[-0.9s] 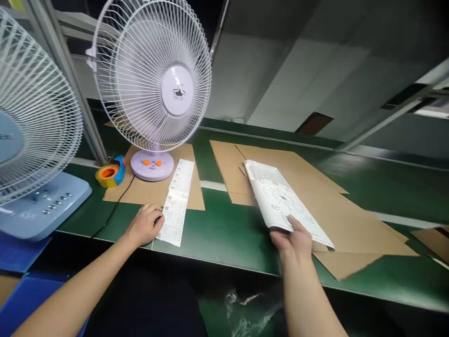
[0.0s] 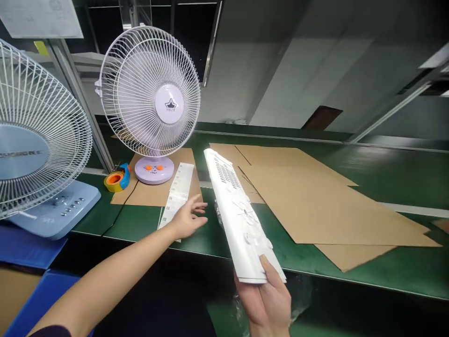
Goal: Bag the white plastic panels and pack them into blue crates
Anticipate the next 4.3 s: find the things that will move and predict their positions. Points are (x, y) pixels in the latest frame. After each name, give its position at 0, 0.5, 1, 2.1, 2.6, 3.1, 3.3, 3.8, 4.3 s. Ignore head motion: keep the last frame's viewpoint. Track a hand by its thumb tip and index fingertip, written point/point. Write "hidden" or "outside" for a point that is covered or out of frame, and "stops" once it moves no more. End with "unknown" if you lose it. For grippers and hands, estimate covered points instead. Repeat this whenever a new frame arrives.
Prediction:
white plastic panel: (240, 213) (249, 211) (250, 207) stops
clear plastic bag: hidden (200, 227) (172, 289) outside (197, 332) (178, 300) (178, 292) (187, 292) (187, 293)
left hand: (206, 221)/(204, 200) (193, 213)/(188, 216) (151, 234)/(158, 242) outside/(185, 275) unknown
right hand: (262, 253)/(259, 236) (267, 244)/(267, 229) (250, 228)/(259, 218) (226, 317)/(219, 311) outside (191, 326)/(186, 313) (188, 322)/(179, 309) (216, 311)/(212, 294) (269, 247)/(274, 252)

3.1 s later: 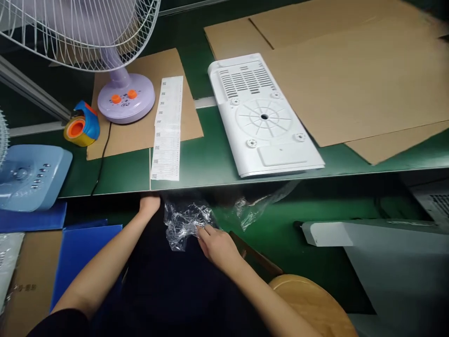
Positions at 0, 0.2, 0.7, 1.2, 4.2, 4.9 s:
white plastic panel: (262, 115) (262, 115) (262, 115) (262, 113) hidden (258, 265)
clear plastic bag: (188, 221) (187, 217) (195, 216) (195, 214) (179, 208) (192, 196)
left hand: (160, 190)/(160, 189) (192, 224)/(194, 217) (191, 237)/(188, 236) (183, 216)/(184, 224) (182, 197)/(179, 197) (181, 192)/(179, 193)
right hand: (201, 235)/(196, 228) (198, 233)/(189, 227) (222, 223)/(218, 213) (289, 160)/(293, 163) unknown

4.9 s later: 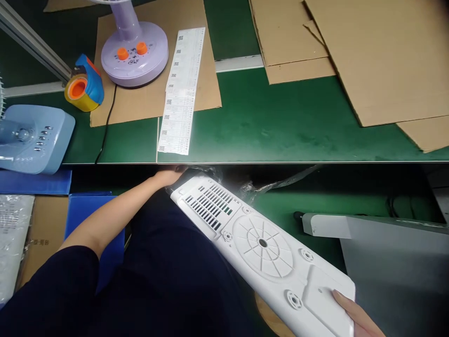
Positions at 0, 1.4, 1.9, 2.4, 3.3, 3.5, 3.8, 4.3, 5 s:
white plastic panel: (260, 243) (216, 194) (209, 197) (201, 202) (156, 218) (130, 228) (73, 258) (61, 256) (50, 253)
clear plastic bag: (199, 175) (213, 196) (204, 199) (206, 206) (163, 220) (136, 230) (81, 258) (66, 256) (51, 254)
left hand: (187, 169)/(185, 171) (268, 252)/(258, 245) (269, 256)/(268, 251) (136, 175)/(136, 174) (68, 227)/(84, 227) (18, 278)/(45, 262) outside unknown
right hand: (328, 278)/(307, 266) (245, 209)/(248, 214) unknown

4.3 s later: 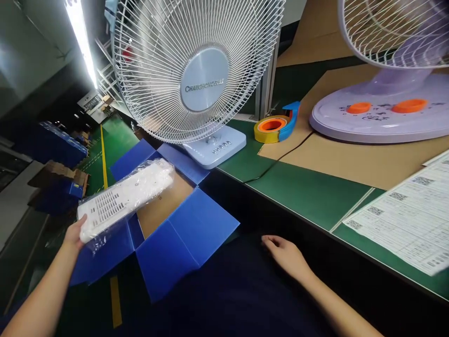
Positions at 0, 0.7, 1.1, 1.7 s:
white plastic panel: (168, 211) (158, 201) (161, 200) (165, 198)
clear plastic bag: (169, 214) (158, 202) (161, 201) (165, 199)
right hand: (262, 236)/(260, 241) (294, 255)/(295, 255) stops

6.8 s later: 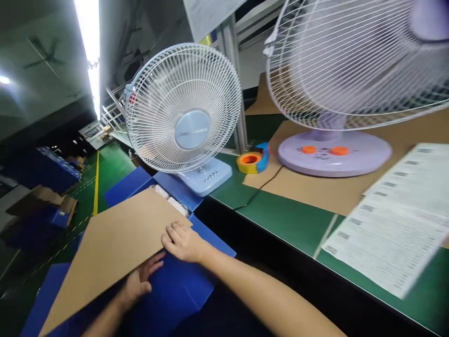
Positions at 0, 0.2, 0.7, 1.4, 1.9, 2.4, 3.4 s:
brown cardboard sheet: (116, 248) (133, 223) (153, 222) (150, 222) (135, 216) stops
blue crate with flaps: (165, 257) (165, 257) (165, 257) (150, 233) (122, 233) (148, 232) (170, 213)
left hand: (150, 256)/(156, 247) (143, 245)/(149, 239) (152, 235)/(148, 228) (164, 233)/(163, 233) (190, 292)/(190, 254) (160, 230)/(158, 228) (175, 221)/(173, 218)
right hand: (166, 237)/(165, 236) (171, 229)/(165, 225) (202, 234)/(196, 225) (221, 242)/(218, 237) (189, 234)/(190, 212) (236, 284)/(233, 274) (253, 282)/(245, 271)

